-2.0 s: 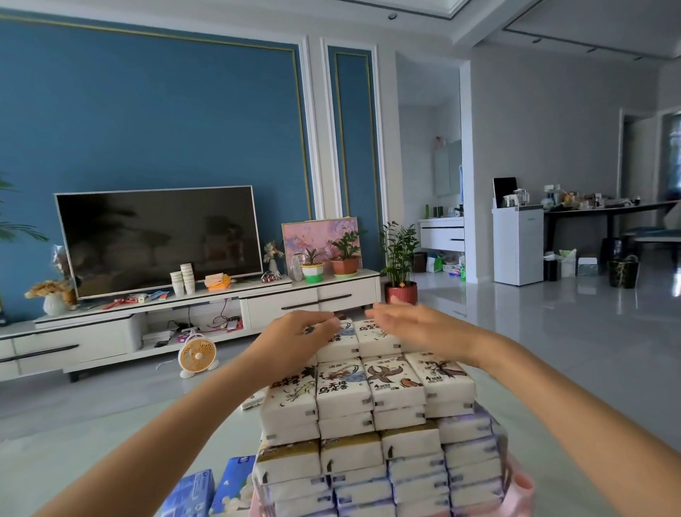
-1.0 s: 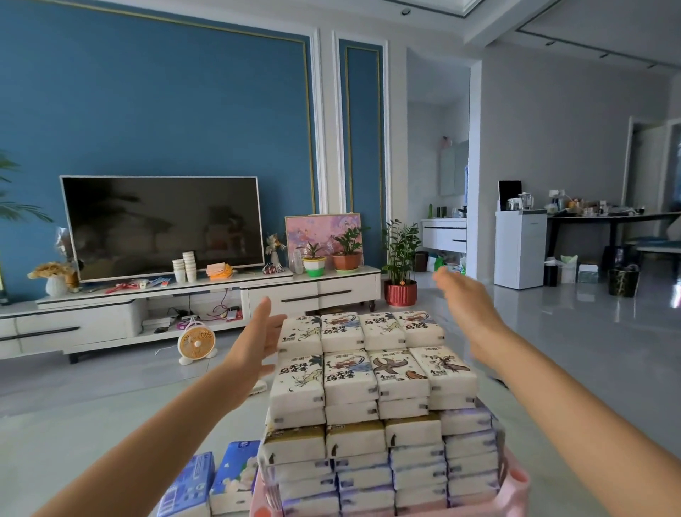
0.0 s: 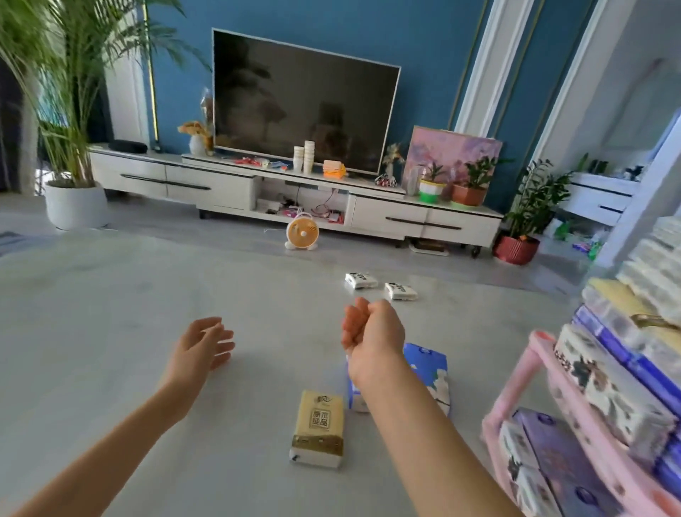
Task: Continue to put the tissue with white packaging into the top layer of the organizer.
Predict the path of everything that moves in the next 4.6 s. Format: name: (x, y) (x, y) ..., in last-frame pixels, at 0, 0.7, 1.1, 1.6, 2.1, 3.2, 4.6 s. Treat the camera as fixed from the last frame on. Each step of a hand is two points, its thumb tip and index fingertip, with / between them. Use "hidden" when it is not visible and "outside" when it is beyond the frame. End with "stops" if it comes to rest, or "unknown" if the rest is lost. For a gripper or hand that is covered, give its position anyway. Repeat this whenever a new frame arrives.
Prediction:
white printed tissue pack: (361, 280) (361, 280) (342, 291) (217, 391) outside hidden hidden
white printed tissue pack: (400, 291) (376, 290) (364, 290) (271, 357) outside hidden hidden
left hand: (221, 326)/(226, 319) (270, 322)/(276, 314) (264, 322)/(273, 309) (212, 335)/(232, 348) outside unknown
right hand: (364, 311)/(351, 301) (344, 275)/(377, 265) (322, 292)/(347, 286) (196, 412)/(218, 359) outside/(200, 499) unknown

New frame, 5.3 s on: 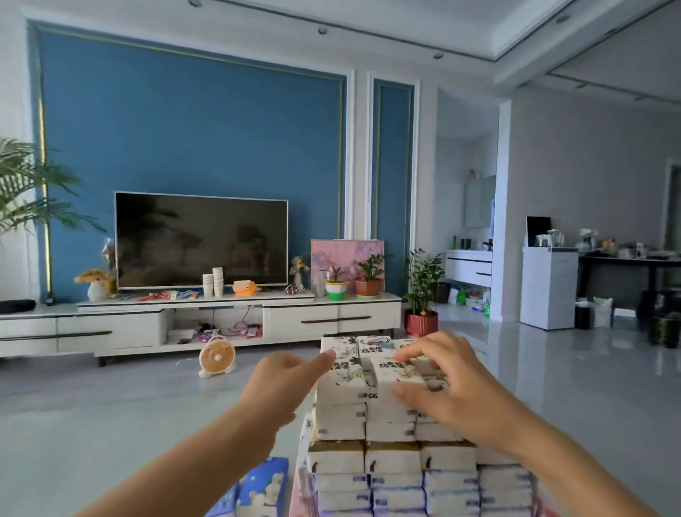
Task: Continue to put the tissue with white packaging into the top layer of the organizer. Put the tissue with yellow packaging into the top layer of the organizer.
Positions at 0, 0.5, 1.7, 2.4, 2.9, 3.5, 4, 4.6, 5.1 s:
yellow tissue pack: outside outside outside outside outside outside outside outside (468, 358)
left hand: (336, 351)/(319, 375) (354, 389)/(328, 365) (343, 365)/(343, 360) (332, 326)/(348, 352) (291, 329)/(297, 347) outside outside outside (309, 331)/(314, 303)
right hand: (386, 382)/(385, 354) (380, 386)/(376, 364) (382, 381)/(363, 347) (366, 338)/(368, 347) (372, 314)/(350, 325) outside outside outside (466, 424)/(449, 344)

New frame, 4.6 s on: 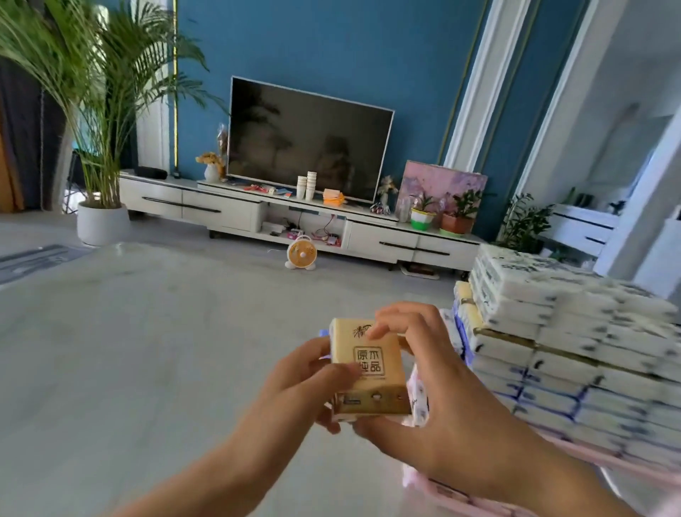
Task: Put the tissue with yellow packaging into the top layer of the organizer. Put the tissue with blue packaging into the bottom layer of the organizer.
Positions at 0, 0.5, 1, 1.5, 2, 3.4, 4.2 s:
yellow tissue pack: (368, 368) outside (658, 308) (645, 312) stops
blue floral tissue pack: (325, 336) (325, 336) (325, 336) (325, 336) (325, 336) (330, 348) (308, 397)
left hand: (355, 378)/(375, 361) (574, 212)/(554, 191) (523, 228)/(513, 247) (513, 229)/(502, 246) (510, 230)/(533, 266) (270, 399)/(269, 373) (273, 427)/(280, 364)
right hand: (345, 424)/(362, 340) outside (659, 327)/(646, 283) outside/(674, 240) (673, 253)/(626, 260) (301, 361)/(332, 328) (317, 384)/(324, 406)

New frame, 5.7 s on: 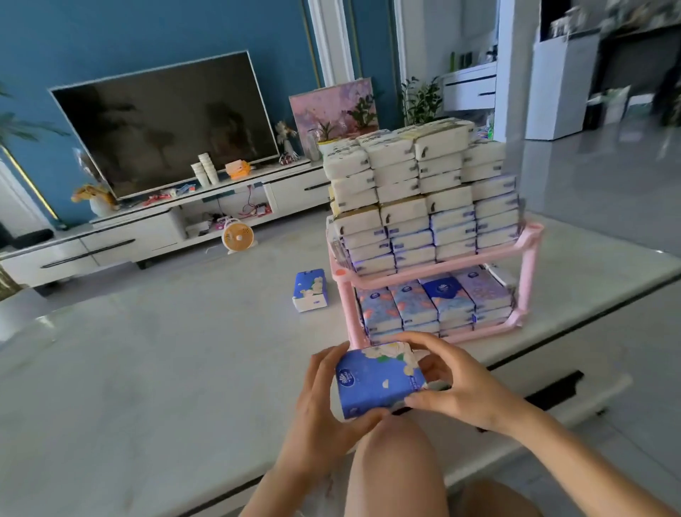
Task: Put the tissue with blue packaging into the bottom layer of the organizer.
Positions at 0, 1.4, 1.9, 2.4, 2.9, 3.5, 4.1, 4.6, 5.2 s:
blue floral tissue pack: (379, 378) (381, 305) (375, 299) stops
blue floral tissue pack: (310, 290) (310, 290) (310, 290) (310, 290) (276, 319) (464, 327) (428, 293) (421, 294) (418, 293)
left hand: (391, 411)/(356, 346) (390, 352)/(365, 303) (288, 366)/(286, 352) (300, 377)/(301, 381) (262, 353)/(244, 331) (432, 404)/(428, 345) (418, 345)/(397, 306) (409, 347)/(384, 296) (403, 346)/(380, 296)
right hand: (400, 401)/(391, 339) (392, 315)/(409, 308) (276, 343)/(282, 328) (289, 302)/(327, 277) (270, 334)/(292, 314) (462, 363)/(496, 328) (413, 303)/(438, 280) (430, 299)/(429, 275) (419, 296)/(422, 270)

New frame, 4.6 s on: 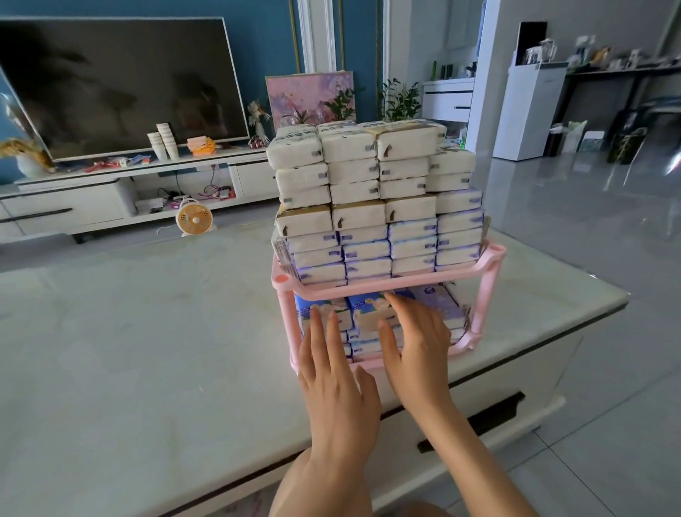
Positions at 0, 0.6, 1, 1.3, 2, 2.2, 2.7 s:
blue floral tissue pack: (373, 310) (370, 308) (370, 296) stops
pink two-tier organizer: (387, 286) (387, 286) (387, 286) (386, 284) (380, 273) (375, 263) (362, 239)
left hand: (354, 370)/(332, 309) (347, 369)/(327, 310) (316, 355)/(285, 312) (309, 376)/(301, 353) (298, 353)/(299, 335) (297, 340)/(293, 321) (297, 302)/(294, 290)
right hand: (383, 317)/(385, 289) (371, 311)/(378, 282) (468, 304)/(496, 287) (483, 290)/(465, 292) (469, 280)/(455, 278) (457, 270)/(443, 268) (431, 243)/(422, 249)

